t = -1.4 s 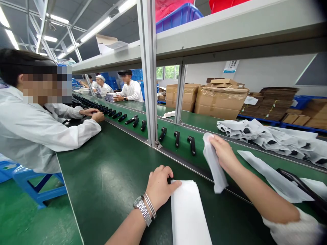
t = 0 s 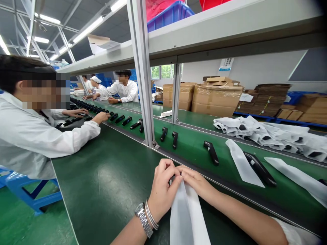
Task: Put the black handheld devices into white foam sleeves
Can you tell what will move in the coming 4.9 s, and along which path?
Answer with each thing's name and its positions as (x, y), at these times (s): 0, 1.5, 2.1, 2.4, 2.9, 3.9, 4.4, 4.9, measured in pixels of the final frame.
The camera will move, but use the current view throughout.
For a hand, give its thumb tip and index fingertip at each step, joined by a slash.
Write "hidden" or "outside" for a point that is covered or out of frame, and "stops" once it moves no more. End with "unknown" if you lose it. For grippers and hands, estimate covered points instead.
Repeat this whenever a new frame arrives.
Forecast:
white foam sleeve: (187, 212) (284, 178) stops
black handheld device: (164, 133) (187, 152) (185, 171) hidden hidden hidden hidden hidden
white foam sleeve: hidden (183, 210) (188, 214) (182, 212) (200, 174) (306, 183) stops
black handheld device: hidden hidden (160, 133) (160, 133) (160, 133) (160, 133) (181, 139) (194, 157)
left hand: (179, 175)/(179, 181) (176, 180)/(180, 184) (184, 183)/(184, 185) (175, 172)/(176, 176) (171, 169)/(171, 173) (173, 186)/(174, 189) stops
right hand: (181, 172)/(175, 176) (185, 154)/(189, 140) (186, 165)/(182, 158) (182, 186)/(177, 180) (190, 144)/(188, 148) (178, 154)/(175, 147) (185, 145)/(181, 143) (195, 158)/(199, 145)

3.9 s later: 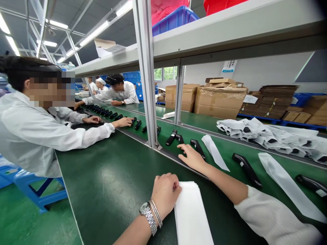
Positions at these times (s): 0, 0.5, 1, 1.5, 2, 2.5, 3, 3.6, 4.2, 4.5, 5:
black handheld device: (180, 140) (185, 141) (199, 158) (197, 159) (197, 160) (198, 161) hidden hidden hidden hidden hidden
white foam sleeve: (193, 214) (193, 214) (193, 214) (193, 214) (193, 220) (194, 223) (198, 222) (317, 191) stops
black handheld device: hidden hidden hidden hidden (168, 136) (168, 136) (168, 136) (168, 136) (202, 153) (204, 162) (194, 213)
left hand: (176, 187)/(177, 191) (176, 187)/(177, 190) (176, 187)/(175, 190) (176, 188)/(175, 191) (182, 189)/(180, 190) (185, 188)/(185, 191) (181, 175)/(180, 180) (178, 187)/(177, 190) (178, 184)/(178, 189) (181, 183)/(183, 186) (184, 178)/(183, 182)
right hand: (181, 155)/(178, 148) (188, 147)/(184, 144) (199, 160)/(202, 146) (198, 161)/(200, 148) (197, 163)/(202, 148) (196, 163)/(207, 145) (183, 185)/(177, 187) (219, 150)/(218, 149) (202, 152)/(205, 143) (198, 160)/(207, 143) (187, 175)/(179, 177)

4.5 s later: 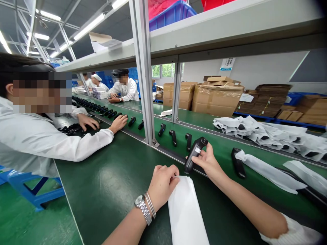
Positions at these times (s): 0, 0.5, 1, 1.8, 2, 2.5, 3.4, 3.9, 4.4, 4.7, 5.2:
black handheld device: (195, 154) (186, 202) hidden hidden hidden hidden hidden hidden hidden hidden hidden
white foam sleeve: (187, 211) (188, 213) (227, 164) (293, 177) stops
black handheld device: (173, 137) (173, 137) (173, 137) (189, 151) (194, 158) (200, 155) hidden hidden hidden hidden hidden
white foam sleeve: hidden hidden (186, 212) (186, 209) (189, 211) (191, 209) (218, 154) (253, 161) stops
black handheld device: hidden hidden hidden (167, 134) (167, 134) (167, 134) (167, 134) (190, 143) (193, 156) (186, 191) hidden
white foam sleeve: hidden hidden hidden hidden hidden hidden (186, 209) (186, 203) (190, 208) (189, 209) (216, 163)
left hand: (177, 178)/(178, 181) (179, 173)/(178, 177) (175, 184)/(169, 181) (180, 179)/(178, 181) (184, 183)/(183, 185) (188, 182)/(185, 183) (171, 184)/(170, 185) (175, 175)/(178, 180) (182, 179)/(183, 181) (180, 174)/(181, 178) (173, 175)/(170, 175)
right hand: (193, 156)/(202, 140) (182, 170)/(175, 172) (213, 140)/(212, 144) (191, 151)/(196, 138) (189, 161)/(193, 144) (192, 157)/(197, 143) (207, 140)/(206, 139) (190, 143)/(192, 135) (188, 157)/(197, 141) (182, 164)/(176, 165) (203, 139)/(202, 145)

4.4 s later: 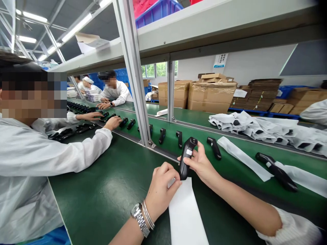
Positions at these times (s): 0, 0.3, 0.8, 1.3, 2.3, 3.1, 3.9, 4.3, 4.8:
black handheld device: (187, 158) (181, 196) hidden hidden hidden hidden hidden hidden hidden
white foam sleeve: (186, 212) (185, 214) (210, 162) (288, 168) stops
black handheld device: (162, 135) (162, 135) (162, 135) (176, 138) (177, 200) hidden hidden hidden hidden
white foam sleeve: hidden hidden (185, 213) (185, 210) (182, 215) (205, 164) (246, 163) stops
black handheld device: hidden hidden hidden hidden (158, 133) (158, 133) (178, 137) (184, 160) (181, 214)
left hand: (179, 181)/(179, 183) (176, 176)/(177, 180) (170, 177)/(167, 177) (171, 177)/(171, 186) (175, 174)/(176, 179) (170, 174)/(168, 178) (169, 177)/(174, 177) (179, 183)/(178, 183) (170, 170)/(170, 174)
right hand: (184, 157)/(193, 140) (178, 166)/(172, 167) (199, 138)/(198, 144) (174, 141)/(176, 136) (175, 173)/(169, 168) (197, 139)/(195, 144) (179, 142)/(181, 133) (184, 161)/(190, 142) (171, 185)/(170, 192)

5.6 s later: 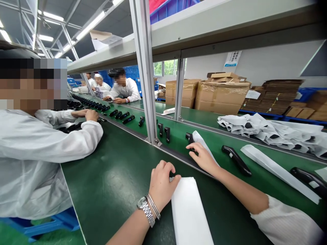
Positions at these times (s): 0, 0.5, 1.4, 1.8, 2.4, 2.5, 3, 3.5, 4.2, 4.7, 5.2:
black handheld device: (168, 134) (173, 135) (188, 163) hidden hidden hidden hidden hidden hidden hidden hidden
white foam sleeve: (191, 212) (190, 210) (192, 216) (190, 217) (205, 155) (266, 175) stops
black handheld device: hidden hidden (168, 130) (168, 130) (168, 130) (168, 130) (177, 135) (183, 158) (177, 215) hidden hidden
white foam sleeve: hidden hidden hidden hidden (189, 212) (189, 211) (189, 208) (190, 214) (187, 211) (202, 151) (213, 150)
left hand: (177, 176)/(176, 175) (177, 175)/(176, 184) (185, 179)/(183, 180) (177, 169)/(176, 173) (175, 181)/(174, 183) (174, 178)/(174, 183) (179, 174)/(177, 182) (184, 179)/(182, 181) (174, 165)/(173, 170) (179, 183)/(175, 179) (178, 175)/(175, 184)
right hand: (191, 152)/(187, 149) (171, 143)/(170, 139) (186, 167)/(188, 149) (180, 187)/(177, 192) (197, 136)/(195, 133) (189, 140)/(186, 135) (181, 137)/(179, 137) (192, 151)/(198, 137) (181, 169)/(179, 174) (196, 132)/(193, 128) (165, 140)/(165, 136)

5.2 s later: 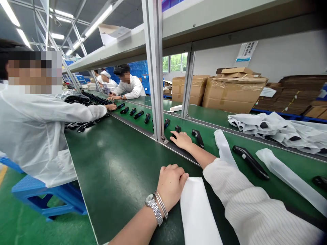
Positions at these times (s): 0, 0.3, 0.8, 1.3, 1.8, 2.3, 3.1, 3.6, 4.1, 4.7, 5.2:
black handheld device: (177, 131) (182, 132) (201, 155) hidden hidden hidden hidden hidden hidden hidden hidden
white foam sleeve: (198, 212) (199, 212) (200, 216) (202, 219) (205, 140) (237, 158) stops
black handheld device: hidden hidden hidden (169, 130) (169, 130) (175, 131) (209, 148) (210, 155) (199, 211) hidden hidden
white foam sleeve: hidden hidden hidden hidden (199, 212) (197, 210) (198, 214) (200, 217) (201, 217) (212, 147) (219, 142)
left hand: (186, 173)/(183, 183) (184, 184)/(183, 186) (192, 180)/(191, 182) (187, 169)/(187, 174) (185, 175)/(183, 174) (182, 179)/(181, 184) (183, 184)/(179, 187) (191, 180)/(190, 184) (192, 174)/(190, 179) (182, 166)/(183, 170) (182, 181)/(180, 186)
right hand: (171, 137)/(171, 133) (182, 135)/(181, 135) (201, 158)/(208, 138) (190, 186)/(186, 189) (207, 121)/(205, 122) (175, 139)/(174, 136) (207, 152)/(213, 135) (202, 157)/(213, 136) (194, 167)/(185, 168) (214, 124)/(214, 130) (185, 143)/(181, 134)

